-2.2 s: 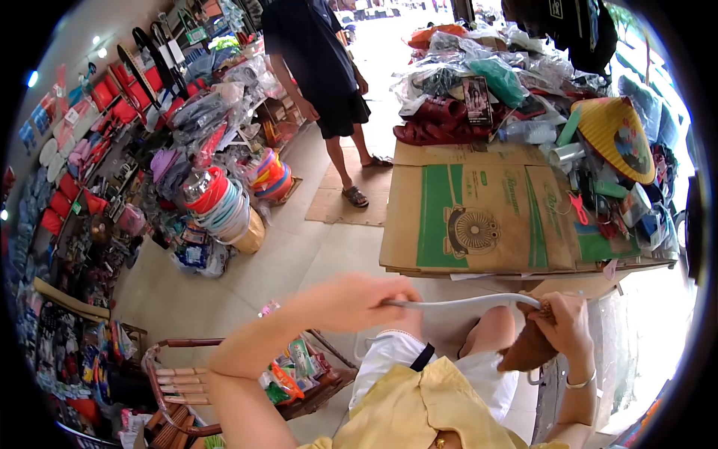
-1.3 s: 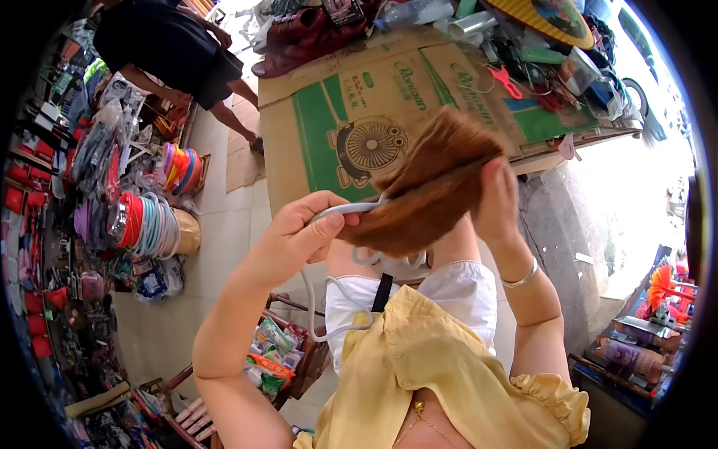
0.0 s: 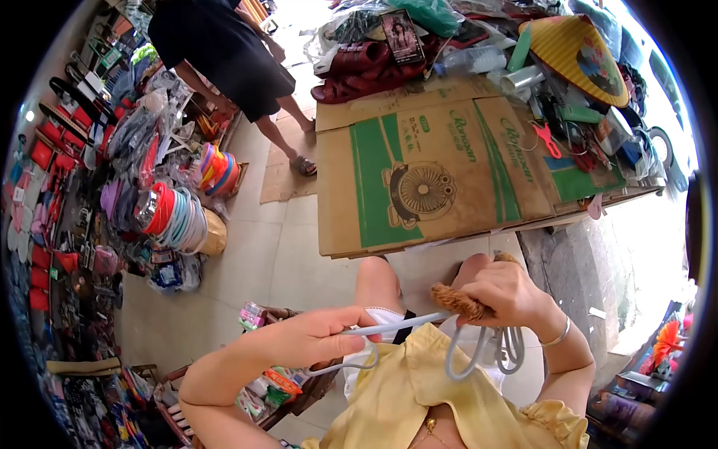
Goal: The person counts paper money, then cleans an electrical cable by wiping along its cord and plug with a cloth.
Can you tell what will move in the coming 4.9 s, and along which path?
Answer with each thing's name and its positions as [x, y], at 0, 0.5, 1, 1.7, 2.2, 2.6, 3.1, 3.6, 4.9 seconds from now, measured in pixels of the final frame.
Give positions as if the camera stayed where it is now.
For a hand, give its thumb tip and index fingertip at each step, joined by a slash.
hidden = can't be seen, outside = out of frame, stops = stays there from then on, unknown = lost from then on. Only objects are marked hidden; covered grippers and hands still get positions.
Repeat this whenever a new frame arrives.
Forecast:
light gray electrical cable with plug: [432, 319] [295, 271] [339, 287] [362, 280] [362, 278] [395, 282] [397, 278] [397, 285] [401, 294]
brown cleaning cloth: [460, 300] [513, 281] [424, 310] [421, 318] [434, 328] [496, 285] [523, 289] [544, 296] [542, 291]
left hand: [366, 344]/[377, 339] [273, 283]/[285, 284] [256, 301]/[278, 298] [269, 300]/[294, 297] [280, 270]/[277, 272] [271, 283]/[251, 279] [258, 270]/[241, 268] [229, 268]/[218, 272] [231, 270]/[228, 288]
right hand: [462, 320]/[464, 298] [508, 278]/[516, 269] [422, 302]/[411, 286] [406, 306]/[401, 293] [421, 315]/[404, 298] [486, 295]/[480, 268] [516, 290]/[515, 268] [537, 298]/[538, 277] [537, 292]/[538, 271]

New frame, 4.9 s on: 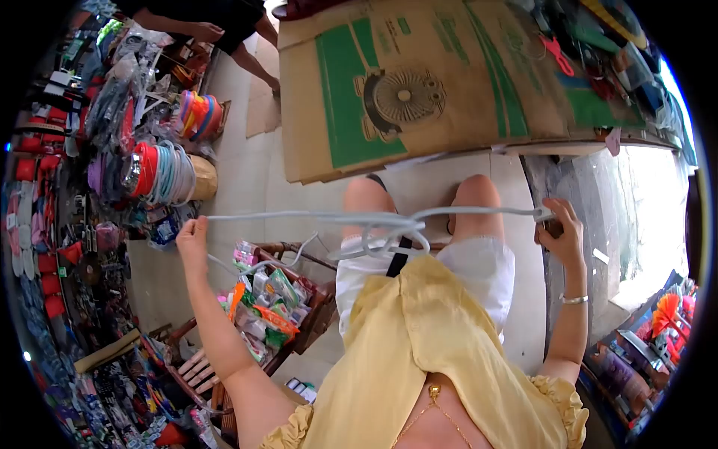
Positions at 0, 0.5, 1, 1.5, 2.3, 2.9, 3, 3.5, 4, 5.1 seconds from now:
light gray electrical cable with plug: [384, 222] [377, 221] [372, 223] [366, 268] [324, 219] [396, 194] [386, 202] [328, 246] [338, 211] [341, 231]
brown cleaning cloth: [552, 228] [536, 220] [527, 225] [609, 265] [527, 225] [349, 219] [355, 229] [423, 231] [424, 218] [407, 218]
left hand: [202, 215]/[202, 235] [232, 211]/[232, 220] [229, 214]/[231, 226] [145, 292]/[156, 297] [281, 230]/[282, 235] [332, 218]/[352, 214] [340, 224]/[350, 224] [270, 258]/[240, 260] [290, 227]/[277, 209] [300, 242]/[277, 205]
right hand: [546, 227]/[549, 203] [530, 222]/[532, 197] [519, 226]/[522, 203] [619, 249]/[625, 232] [535, 195]/[547, 184] [353, 250]/[355, 223] [351, 249]/[356, 198] [427, 247]/[422, 224] [426, 221]/[426, 204] [405, 224]/[402, 205]

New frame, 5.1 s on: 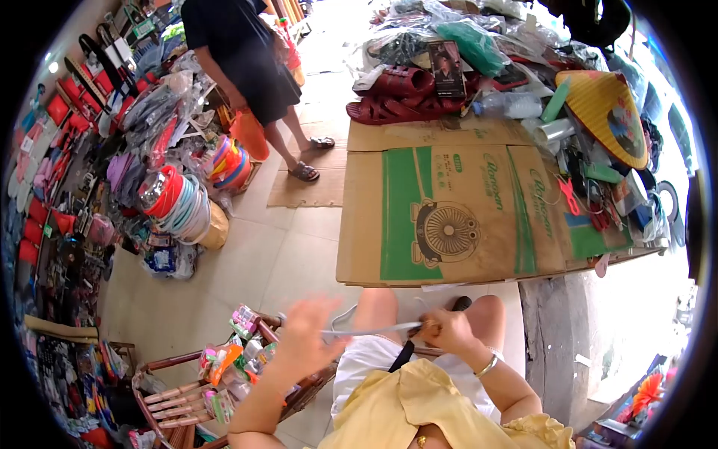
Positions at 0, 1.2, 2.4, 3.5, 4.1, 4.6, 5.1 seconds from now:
light gray electrical cable with plug: [376, 331] [389, 337] [407, 306] [364, 299] [403, 353] [380, 298] [367, 311]
brown cleaning cloth: [425, 328] [433, 305] [398, 343] [416, 319] [425, 325] [428, 327] [426, 333]
left hand: [345, 335]/[337, 301] [330, 379]/[330, 347] [398, 364]/[394, 335] [410, 344]/[413, 311] [398, 378]/[396, 353] [358, 306]/[350, 290] [389, 341]/[391, 336]
right hand: [423, 332]/[424, 316] [441, 308]/[446, 301] [400, 337]/[402, 330] [420, 321]/[426, 307] [427, 317]/[432, 312] [417, 308]/[412, 310] [437, 283]/[416, 293]

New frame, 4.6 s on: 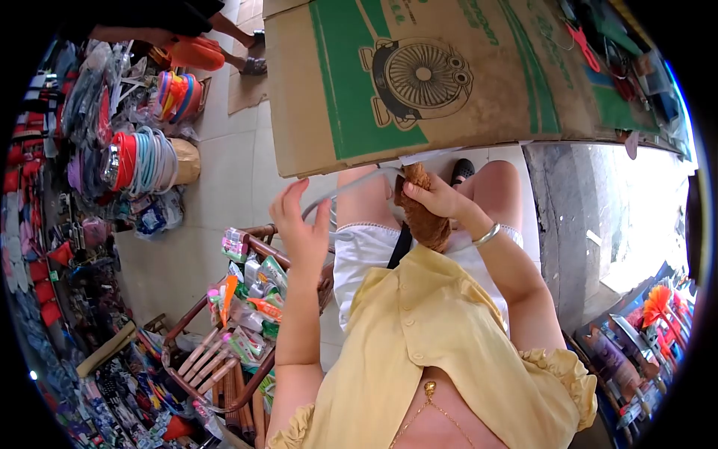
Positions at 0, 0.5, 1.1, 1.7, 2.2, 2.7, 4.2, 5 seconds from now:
light gray electrical cable with plug: [350, 184] [340, 203] [338, 198] [335, 190] [345, 187] [372, 210] [360, 190] [372, 186]
brown cleaning cloth: [423, 210] [423, 217] [423, 217] [427, 178] [478, 170] [379, 184] [420, 187] [475, 175]
left hand: [323, 201]/[305, 185] [375, 239]/[375, 233] [378, 223]/[376, 215] [340, 209]/[351, 209] [348, 206]/[357, 206] [371, 218]/[377, 223] [343, 220]/[354, 229] [356, 216]/[366, 225]
right hand: [403, 187]/[399, 190] [425, 150]/[400, 166] [431, 153]/[414, 165] [442, 153]/[434, 151] [511, 149]/[511, 138] [367, 183]/[369, 173] [412, 174]/[404, 175] [505, 168]/[490, 155]

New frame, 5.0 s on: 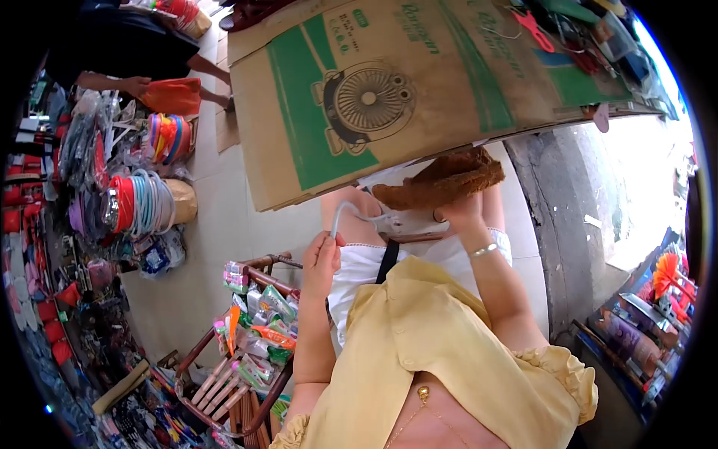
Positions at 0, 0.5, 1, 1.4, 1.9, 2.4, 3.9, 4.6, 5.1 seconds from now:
light gray electrical cable with plug: [342, 209] [348, 205] [350, 206] [359, 220] [357, 226] [345, 212] [315, 230] [338, 254] [348, 234]
brown cleaning cloth: [443, 183] [444, 198] [445, 201] [383, 205] [403, 230] [409, 201] [377, 228] [350, 222] [380, 229]
left hand: [331, 238]/[342, 246] [336, 236]/[345, 244] [339, 236]/[348, 244] [353, 235]/[360, 241] [326, 259]/[333, 270] [306, 253]/[318, 266] [329, 235]/[332, 221] [274, 279]/[304, 289] [297, 259]/[325, 262]
right hand: [473, 171]/[455, 161] [432, 201]/[436, 185] [442, 193]/[431, 177] [382, 234]/[376, 219] [398, 209]/[401, 203] [411, 179]/[414, 180] [374, 227]/[389, 214] [363, 233]/[369, 220] [373, 222]/[383, 214]

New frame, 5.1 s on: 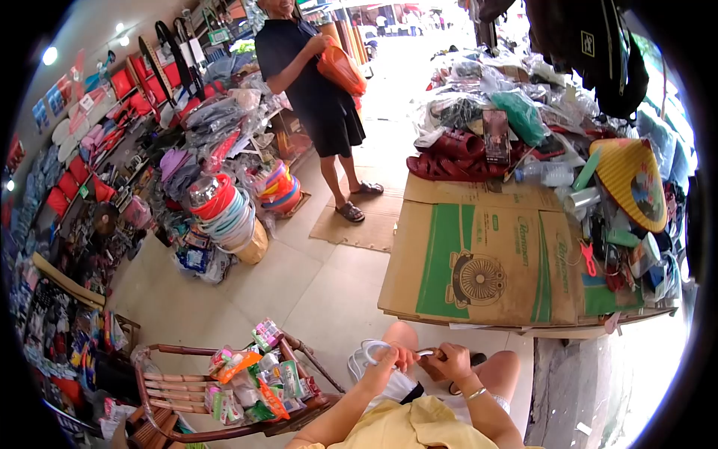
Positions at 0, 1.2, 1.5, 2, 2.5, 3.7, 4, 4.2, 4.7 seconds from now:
light gray electrical cable with plug: [420, 354] [439, 379] [438, 379] [440, 380] [439, 380] [442, 372] [447, 362] [447, 363] [444, 354]
brown cleaning cloth: [433, 364] [462, 360] [462, 362] [463, 363] [461, 364] [458, 365] [455, 361] [454, 363] [463, 361]
left hand: [393, 348]/[404, 360] [400, 366]/[410, 354] [406, 372]/[414, 365] [400, 341]/[419, 320] [415, 368]/[425, 359] [432, 387]/[439, 379] [437, 371]/[440, 358] [438, 376]/[442, 359] [444, 372]/[442, 366]
right hand: [431, 357]/[441, 355] [484, 338]/[481, 344] [480, 342]/[478, 346] [483, 347]/[480, 350] [476, 345]/[475, 350] [479, 339]/[472, 340] [473, 341]/[456, 342] [469, 342]/[452, 341] [478, 340]/[465, 338]

